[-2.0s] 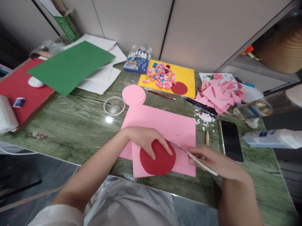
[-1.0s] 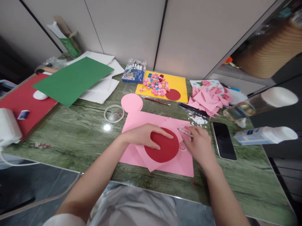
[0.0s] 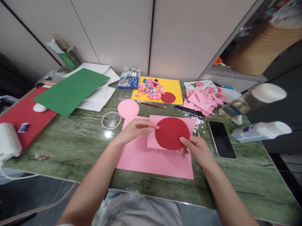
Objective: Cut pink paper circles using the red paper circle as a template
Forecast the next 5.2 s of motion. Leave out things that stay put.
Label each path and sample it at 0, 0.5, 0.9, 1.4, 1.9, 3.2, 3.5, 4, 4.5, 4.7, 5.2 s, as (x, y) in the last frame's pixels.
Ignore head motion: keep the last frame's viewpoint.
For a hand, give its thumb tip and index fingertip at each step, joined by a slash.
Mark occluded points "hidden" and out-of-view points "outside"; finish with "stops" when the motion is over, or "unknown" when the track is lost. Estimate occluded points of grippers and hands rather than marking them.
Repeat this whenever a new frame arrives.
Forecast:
large red paper circle: (172, 133) (170, 135) (171, 139) (169, 137) (161, 127) (160, 132) (161, 133) (160, 135) (158, 134) (158, 134) (164, 146)
small pink paper piece: (169, 132) (168, 134) (169, 137) (167, 134) (161, 126) (161, 129) (162, 130) (160, 131) (158, 131) (158, 131) (163, 144)
white-handled scissors: (183, 151) (183, 151) (183, 151) (183, 151) (178, 144) (195, 148) (197, 146) (192, 144) (188, 143) (188, 142) (210, 132)
left hand: (154, 130)/(158, 128) (162, 137)/(164, 130) (162, 139)/(166, 131) (160, 136)/(163, 127) (155, 131)/(155, 118) (150, 134)/(151, 120) (152, 136)/(153, 122) (152, 138)/(155, 125) (150, 137)/(154, 125) (150, 136)/(154, 125) (155, 147)/(162, 137)
right hand: (180, 138)/(181, 152) (178, 141)/(178, 155) (185, 138)/(186, 154) (189, 136)/(186, 149) (176, 141)/(179, 138) (200, 158)/(187, 153) (204, 159)/(189, 154) (194, 153)/(186, 151) (187, 148)/(185, 152) (188, 150)/(186, 153) (196, 143)/(200, 144)

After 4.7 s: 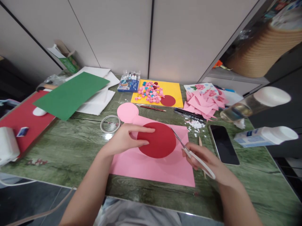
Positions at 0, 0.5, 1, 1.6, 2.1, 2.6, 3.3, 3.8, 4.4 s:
large red paper circle: (157, 140) (162, 153) (164, 166) (171, 144) (168, 145) (153, 123) (158, 129) stops
small pink paper piece: (157, 137) (162, 150) (162, 161) (170, 139) (167, 140) (152, 118) (156, 124) (155, 124) (153, 122)
white-handled scissors: (188, 150) (210, 138) (186, 151) (201, 138) (197, 139) (192, 146) (185, 149) (183, 148) (182, 148)
left hand: (148, 142)/(152, 130) (154, 153)/(161, 142) unknown
right hand: (188, 157)/(186, 160) (196, 149)/(201, 150) (178, 162)/(184, 162) (185, 145)/(188, 145) (182, 144)/(185, 146) (187, 150)/(185, 155) (181, 151)/(181, 159) stops

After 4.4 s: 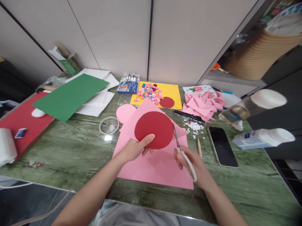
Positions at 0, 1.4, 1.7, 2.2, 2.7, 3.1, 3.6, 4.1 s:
large red paper circle: (154, 130) (154, 132) (153, 132) (152, 132) (152, 134) (151, 134) (151, 136) (150, 136)
small pink paper piece: (151, 124) (151, 126) (150, 126) (148, 126) (148, 128) (147, 129) stops
left hand: (153, 135)/(153, 146) (152, 137)/(149, 146) (152, 137)/(149, 145) (150, 136)/(148, 143) (151, 138)/(147, 145) (149, 138)/(145, 141) stops

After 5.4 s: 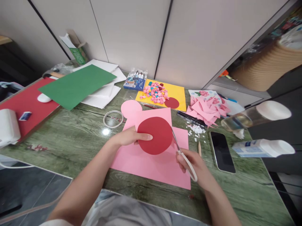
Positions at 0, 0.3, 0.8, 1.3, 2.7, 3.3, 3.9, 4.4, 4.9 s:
large red paper circle: (155, 136) (156, 139) (155, 139) (155, 140) (156, 146) (155, 147) (156, 148) (162, 163) (168, 145)
small pink paper piece: (151, 130) (153, 132) (153, 132) (154, 135) (157, 140) (156, 141) (158, 142) (165, 156) (173, 140)
white-handled scissors: (179, 151) (179, 152) (179, 150) (180, 152) (182, 154) (183, 155) (198, 155) (193, 142) (205, 143)
left hand: (153, 138)/(145, 137) (153, 140)/(147, 139) (153, 140)/(149, 138) (153, 142)/(155, 136) (154, 148)/(159, 141) (152, 149)/(158, 143) (153, 149)/(159, 143) (162, 166)/(169, 162) (166, 142)/(155, 149)
right hand: (176, 155)/(181, 165) (176, 156)/(180, 166) (176, 155)/(181, 166) (177, 156)/(183, 167) (179, 159)/(186, 168) (180, 160)/(189, 169) (197, 160)/(195, 166) (177, 156)/(178, 144) (183, 145)/(186, 138)

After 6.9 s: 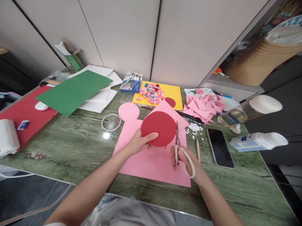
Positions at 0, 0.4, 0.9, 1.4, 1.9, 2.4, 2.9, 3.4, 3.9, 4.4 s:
large red paper circle: (159, 129) (159, 129) (157, 128) (155, 128) (153, 128) (154, 131) (153, 130) (151, 131) (153, 134) (151, 134)
small pink paper piece: (162, 123) (162, 123) (160, 122) (158, 122) (156, 122) (157, 126) (156, 125) (155, 126) (156, 130) (155, 131)
left hand: (157, 134)/(156, 137) (157, 134)/(156, 138) (156, 133)/(154, 135) (153, 133)/(153, 133) (152, 132)/(151, 132) (152, 135)/(150, 135) (151, 134)/(148, 136) (149, 135)/(145, 136) (149, 138)/(148, 137) (148, 139)/(146, 138)
right hand: (178, 150)/(173, 157) (176, 149)/(173, 158) (174, 150)/(175, 161) (173, 151)/(176, 162) (173, 151)/(178, 163) (174, 152)/(176, 162) (173, 151)/(177, 163) (173, 152)/(181, 164) stops

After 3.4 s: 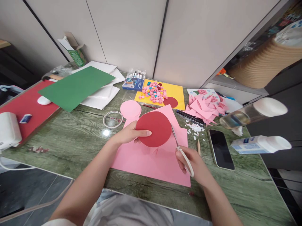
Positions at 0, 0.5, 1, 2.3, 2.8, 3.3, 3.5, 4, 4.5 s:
large red paper circle: (153, 129) (155, 133) (153, 133) (152, 138) (152, 141) (152, 141) (152, 141) (152, 144) (152, 145)
small pink paper piece: (157, 125) (159, 129) (157, 129) (156, 135) (156, 139) (156, 139) (156, 139) (157, 144) (156, 145)
white-handled scissors: (178, 147) (178, 148) (178, 148) (178, 150) (178, 152) (178, 152) stops
left hand: (151, 134)/(147, 134) (152, 137)/(150, 135) (150, 137)/(148, 136) (148, 141)/(146, 140) (147, 144)/(142, 145) (147, 144)/(143, 145) (147, 144)/(145, 144) (148, 147)/(144, 147) (147, 148)/(143, 147)
right hand: (175, 151)/(182, 164) (176, 152)/(181, 163) (175, 152)/(182, 164) (175, 155)/(183, 167) (176, 156)/(181, 168) (175, 157)/(184, 168) (176, 157)/(185, 168) (177, 158)/(185, 169) (177, 158)/(187, 170)

